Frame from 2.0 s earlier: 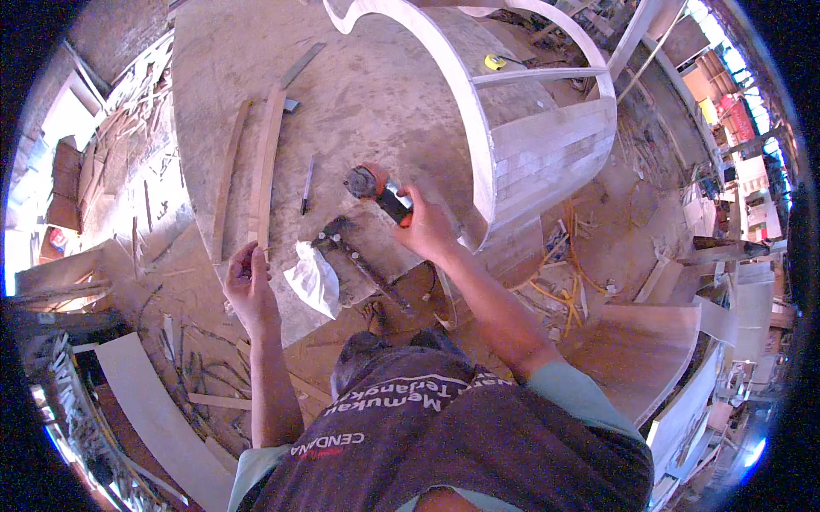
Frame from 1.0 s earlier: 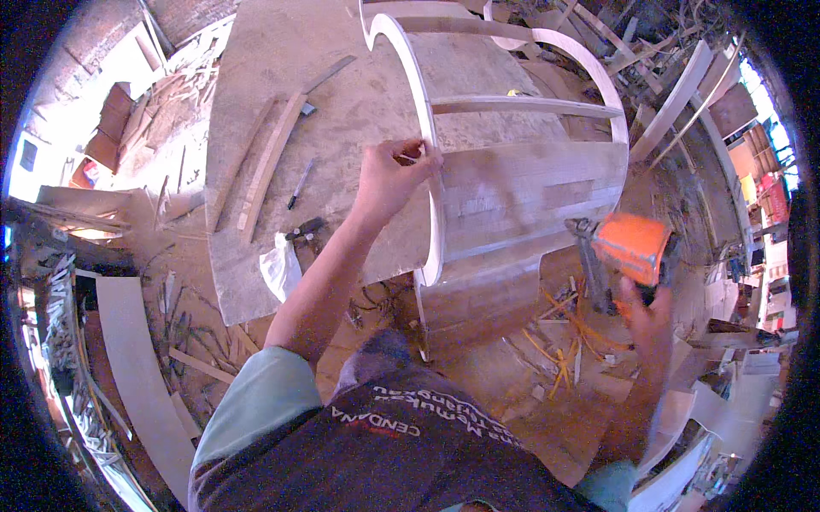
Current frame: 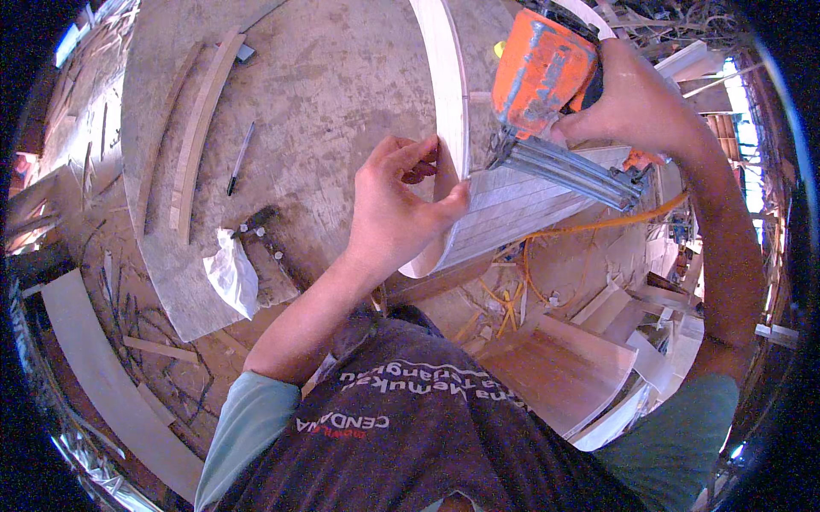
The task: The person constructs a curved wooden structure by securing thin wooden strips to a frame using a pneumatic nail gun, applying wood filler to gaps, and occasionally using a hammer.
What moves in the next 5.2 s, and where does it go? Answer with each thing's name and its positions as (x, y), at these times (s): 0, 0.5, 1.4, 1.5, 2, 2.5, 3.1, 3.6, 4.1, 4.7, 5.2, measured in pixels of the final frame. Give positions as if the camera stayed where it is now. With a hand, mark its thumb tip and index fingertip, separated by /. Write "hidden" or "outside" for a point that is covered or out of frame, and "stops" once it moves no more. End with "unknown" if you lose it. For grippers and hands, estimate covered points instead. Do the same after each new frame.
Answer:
orange pneumatic nail gun: (561, 105) (557, 106) (588, 114) (585, 116) (581, 114) (625, 196) (457, 361) (368, 351) (362, 267) (360, 249) (359, 249)
left hand: (458, 189)/(434, 143) (457, 189)/(435, 144) (456, 188)/(435, 144) (457, 189)/(435, 144) (455, 188)/(432, 145) (397, 188)/(376, 149) (446, 364)/(432, 314) (338, 324)/(342, 264) (326, 216)/(357, 177) (331, 197)/(364, 164) (332, 197)/(368, 165)
right hand: (568, 134)/(588, 57) (568, 128)/(586, 60) (595, 140)/(614, 80) (591, 140)/(610, 79) (588, 137)/(600, 87) (638, 229)/(626, 209) (431, 369)/(453, 336) (349, 365)/(391, 322) (325, 295)/(392, 256) (329, 279)/(395, 241) (329, 279)/(391, 241)

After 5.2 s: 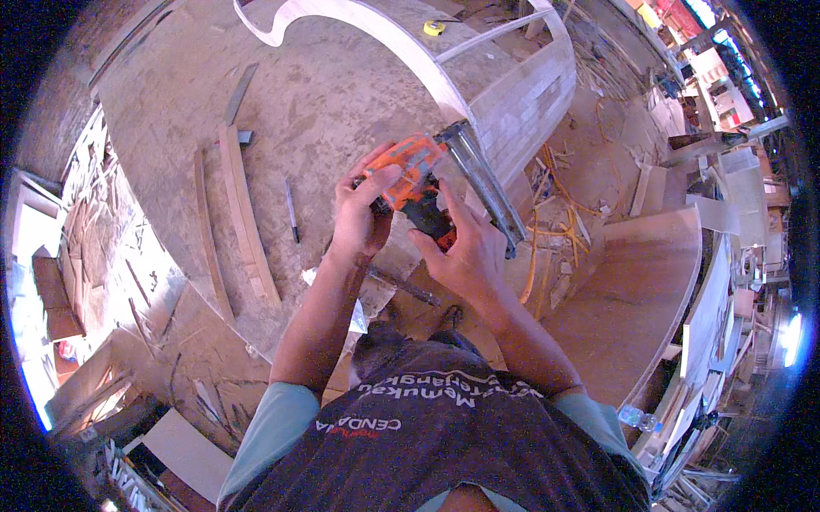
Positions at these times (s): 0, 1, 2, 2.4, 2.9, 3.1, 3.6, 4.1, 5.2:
orange pneumatic nail gun: (428, 189) (426, 184) (380, 204) (374, 212) stops
thin wooden strip: (243, 215) (243, 215) (243, 215) (243, 215) (243, 215) (243, 215) (238, 202) (259, 202) (150, 235)
left hand: (390, 167)/(399, 144) (392, 168)/(393, 142) (270, 355)/(283, 357) (336, 399)/(335, 396) (265, 361)/(255, 357) (260, 303)/(249, 299) (275, 274)/(254, 264) (263, 265)/(238, 262) (191, 279)/(187, 280)
right hand: (417, 236)/(445, 183) (418, 234)/(444, 180) (377, 236)/(379, 210) (442, 304)/(441, 289) (473, 309)/(475, 294) (458, 313)/(462, 299) (450, 341)/(456, 329) (430, 331)/(436, 317) (338, 302)/(343, 276)

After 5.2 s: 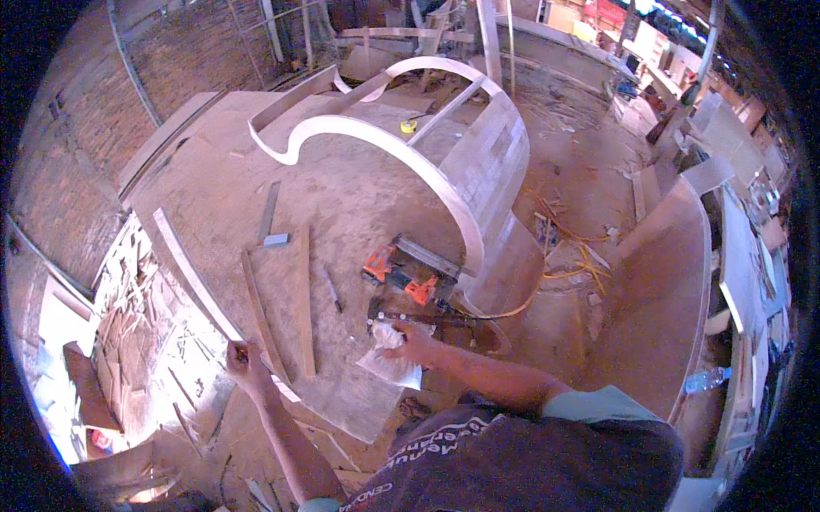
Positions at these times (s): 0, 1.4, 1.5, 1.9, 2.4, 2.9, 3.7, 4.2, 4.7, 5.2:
thin wooden strip: (213, 307) (401, 441) (386, 445) (342, 483) (377, 430) (380, 430) (355, 435) stops
white plastic bag of filler: (391, 356) (419, 375) (393, 392) (400, 352) (453, 322) (468, 347) (465, 378) (469, 389) (465, 388) (456, 384)
left hand: (253, 341)/(248, 342) (418, 410)/(393, 386) (394, 417)/(377, 395) (330, 463)/(332, 459) (363, 406)/(369, 410) (370, 397)/(370, 393) (370, 412)/(365, 399) (376, 419)/(370, 404) (376, 420)/(372, 404) (380, 419)/(377, 404)
right hand: (384, 352)/(384, 333) (396, 354)/(382, 334) (364, 372)/(351, 349) (344, 357)/(334, 339) (445, 288)/(428, 301) (455, 338)/(450, 332) (446, 362)/(442, 358) (444, 382)/(443, 373) (443, 389)/(442, 377) (431, 385)/(429, 368)

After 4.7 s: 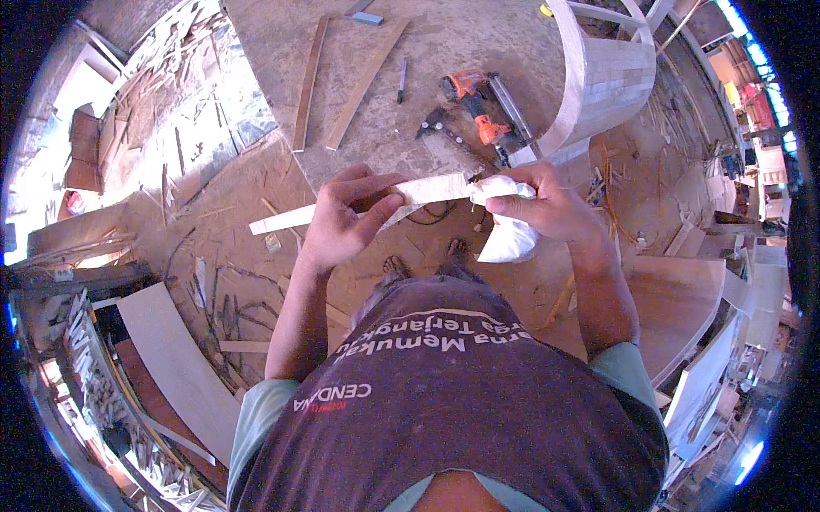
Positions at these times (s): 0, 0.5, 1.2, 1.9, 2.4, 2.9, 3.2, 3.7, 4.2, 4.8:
thin wooden strip: (359, 205) (362, 205) (338, 190) (348, 190) (349, 192) (351, 188) (349, 181) (360, 155) (384, 127) (371, 111)
white plastic bag of filler: (509, 221) (507, 208) (440, 165) (424, 148) (414, 180) (411, 196) (405, 214) (395, 220) (415, 187) (444, 153)
left hand: (395, 200)/(401, 181) (398, 203)/(404, 187) (338, 157)/(338, 137) (351, 164)/(356, 146) (350, 156)/(357, 138) (353, 135)/(360, 117) (351, 124)/(356, 105) (307, 93)/(329, 83) (357, 202)/(356, 184) (350, 198)/(356, 178)
right hand: (487, 207)/(486, 199) (483, 190)/(483, 179) (429, 116)/(420, 115) (407, 95)/(401, 105) (391, 135)/(391, 135) (383, 160)/(383, 160) (376, 193)/(377, 188) (367, 200)/(362, 197) (389, 156)/(380, 151) (426, 106)/(425, 109)

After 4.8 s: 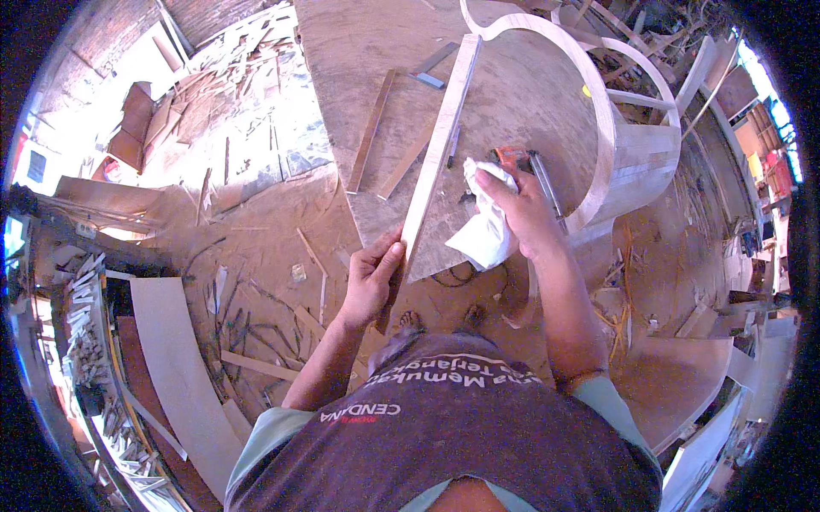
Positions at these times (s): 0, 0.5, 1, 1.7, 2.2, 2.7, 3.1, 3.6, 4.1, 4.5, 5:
orange pneumatic nail gun: (523, 169) (523, 169) (523, 169) (523, 169) (523, 169) (523, 169) (523, 169) (523, 169) (523, 169) (526, 169) (606, 233)
thin wooden strip: (430, 173) (435, 178) (433, 182) (429, 165) (420, 148) (377, 140) (357, 156) (311, 117) (411, 80) (379, 131) (366, 117)
white plastic bag of filler: (487, 220) (479, 207) (472, 233) (462, 260) (463, 264) (462, 271) (437, 252) (433, 218) (440, 216) stops
left hand: (400, 245)/(407, 229) (400, 256)/(409, 242) (399, 256)/(407, 238) (411, 224)/(418, 209) (412, 180)/(418, 168) (371, 150)/(381, 140) (352, 162)/(365, 165) (326, 167)/(326, 153) (390, 139)/(385, 127) (406, 191)/(404, 178) (395, 173)/(389, 173)
right hand: (479, 177)/(477, 180) (467, 161)/(465, 164) (453, 194)/(452, 195) (439, 227)/(440, 222) (433, 236)/(439, 237) (437, 250)/(442, 242) (423, 238)/(432, 230) (422, 194)/(441, 171) (514, 223)/(518, 216) (501, 194)/(512, 175) (593, 268)/(602, 251)

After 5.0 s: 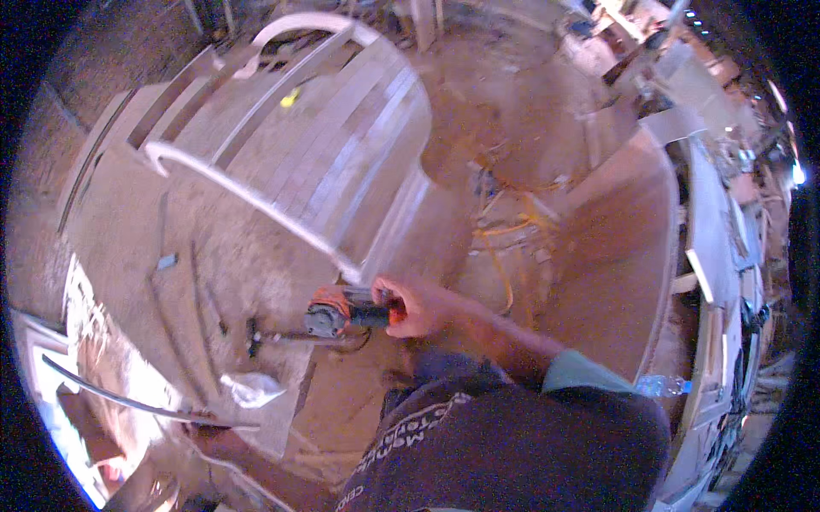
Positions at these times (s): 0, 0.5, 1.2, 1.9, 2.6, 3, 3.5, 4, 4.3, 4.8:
orange pneumatic nail gun: (348, 311) (531, 202) (584, 147) (524, 98) (478, 83) (382, 86) (351, 108) (391, 47) stops
thin wooden strip: (143, 407) (163, 361) (250, 350) (360, 249) (354, 223) (342, 179) (331, 114) (328, 71) (326, 82) (308, 105)
left hand: (192, 414)/(191, 416) (218, 401)/(207, 387) (305, 375)/(298, 363) (420, 303)/(411, 303) (416, 283)/(405, 287) (398, 206)/(388, 219) (322, 125)/(315, 125) (292, 100)/(284, 104) (293, 108)/(284, 115) (294, 122)/(285, 131)
right hand: (389, 326)/(382, 300) (538, 234)/(549, 215) (592, 163)/(596, 155) (535, 102)/(538, 97) (492, 88)/(484, 74) (394, 75)/(385, 78) (361, 94)/(363, 92) (359, 34)/(346, 37) (364, 42)/(352, 47) (366, 43)/(355, 48)

